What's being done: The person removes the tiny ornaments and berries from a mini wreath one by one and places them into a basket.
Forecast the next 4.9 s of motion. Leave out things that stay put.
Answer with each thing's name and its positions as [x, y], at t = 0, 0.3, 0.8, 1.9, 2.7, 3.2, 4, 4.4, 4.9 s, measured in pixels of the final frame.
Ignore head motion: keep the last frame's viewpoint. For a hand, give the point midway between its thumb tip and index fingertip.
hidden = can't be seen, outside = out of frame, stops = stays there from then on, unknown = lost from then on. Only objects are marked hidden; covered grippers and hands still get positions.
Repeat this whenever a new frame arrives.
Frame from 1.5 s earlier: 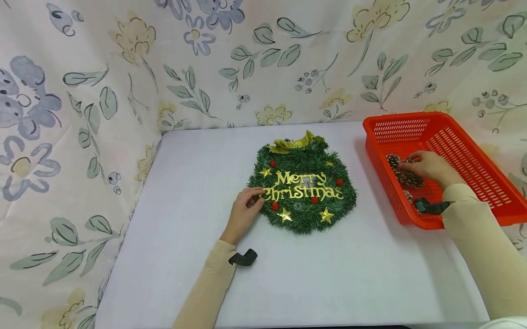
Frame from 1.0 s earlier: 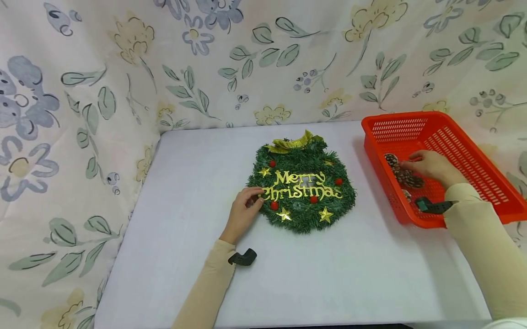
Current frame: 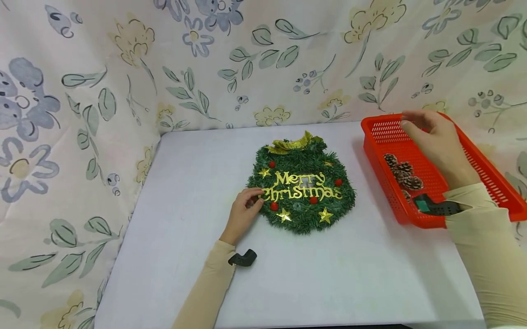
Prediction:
left hand: [264, 197] [264, 197] [263, 197] [263, 197] [263, 196] [261, 195] [252, 193] stops
right hand: [404, 116] [391, 114] [369, 119] [321, 145] [293, 160] [281, 168] [269, 177] stops

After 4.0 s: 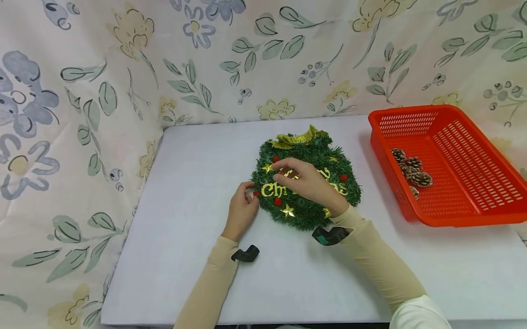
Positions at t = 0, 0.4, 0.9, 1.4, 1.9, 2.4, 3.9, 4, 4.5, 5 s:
small red berry: [256, 194] [255, 193] [254, 190] [260, 192] [263, 193] [266, 191] [266, 191] [267, 191] [266, 189] [269, 186]
right hand: [272, 174] [272, 174] [272, 175] [273, 174] [271, 176] [266, 186] [263, 193] [263, 193] [262, 193] [265, 189]

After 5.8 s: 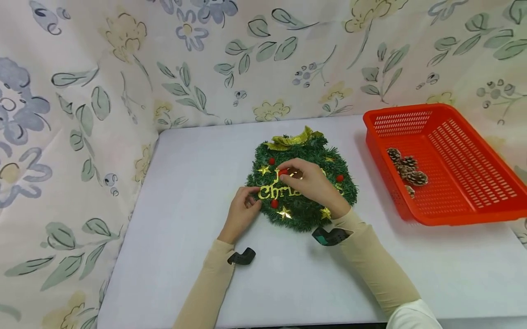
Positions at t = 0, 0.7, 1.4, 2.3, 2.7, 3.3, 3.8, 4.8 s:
small red berry: [283, 173] [323, 149] [357, 137] [395, 144] [411, 145] [428, 152] [431, 160] [423, 176]
right hand: [278, 174] [318, 149] [355, 136] [394, 139] [409, 144] [424, 152] [426, 160] [419, 177]

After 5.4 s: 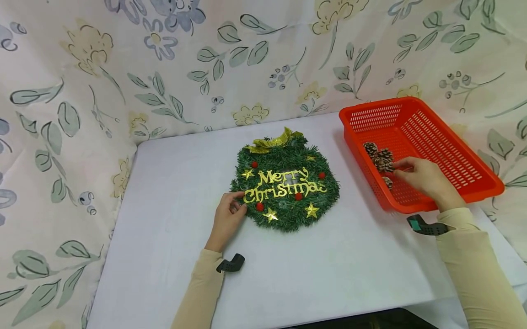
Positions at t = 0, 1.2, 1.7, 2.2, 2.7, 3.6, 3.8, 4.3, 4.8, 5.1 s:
right hand: [394, 170] [387, 143] [368, 134] [345, 130] [321, 129] [286, 145] [280, 150] [268, 163] [256, 178] [254, 186]

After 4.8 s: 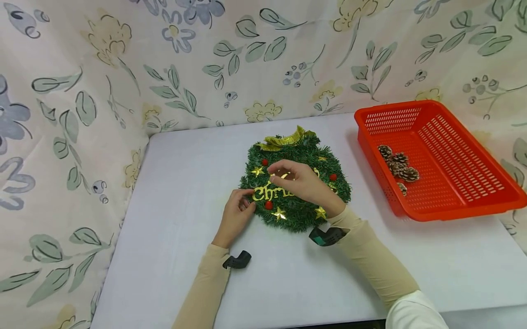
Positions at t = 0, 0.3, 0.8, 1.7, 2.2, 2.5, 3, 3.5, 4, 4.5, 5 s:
right hand: [268, 177] [265, 184] [263, 194] [263, 204] stops

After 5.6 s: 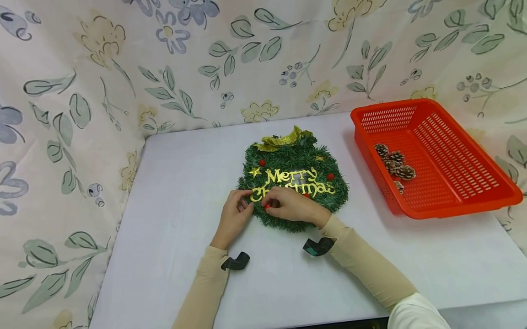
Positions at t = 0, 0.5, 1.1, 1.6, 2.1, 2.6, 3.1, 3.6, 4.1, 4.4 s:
small red berry: [267, 206] [266, 205] [267, 200] [266, 197] [269, 194] [271, 191] [276, 185] [284, 179] [296, 175] [304, 170]
right hand: [263, 211] [262, 209] [263, 202] [262, 200] [265, 196] [268, 194] [273, 188] [281, 182] [292, 177] [301, 172]

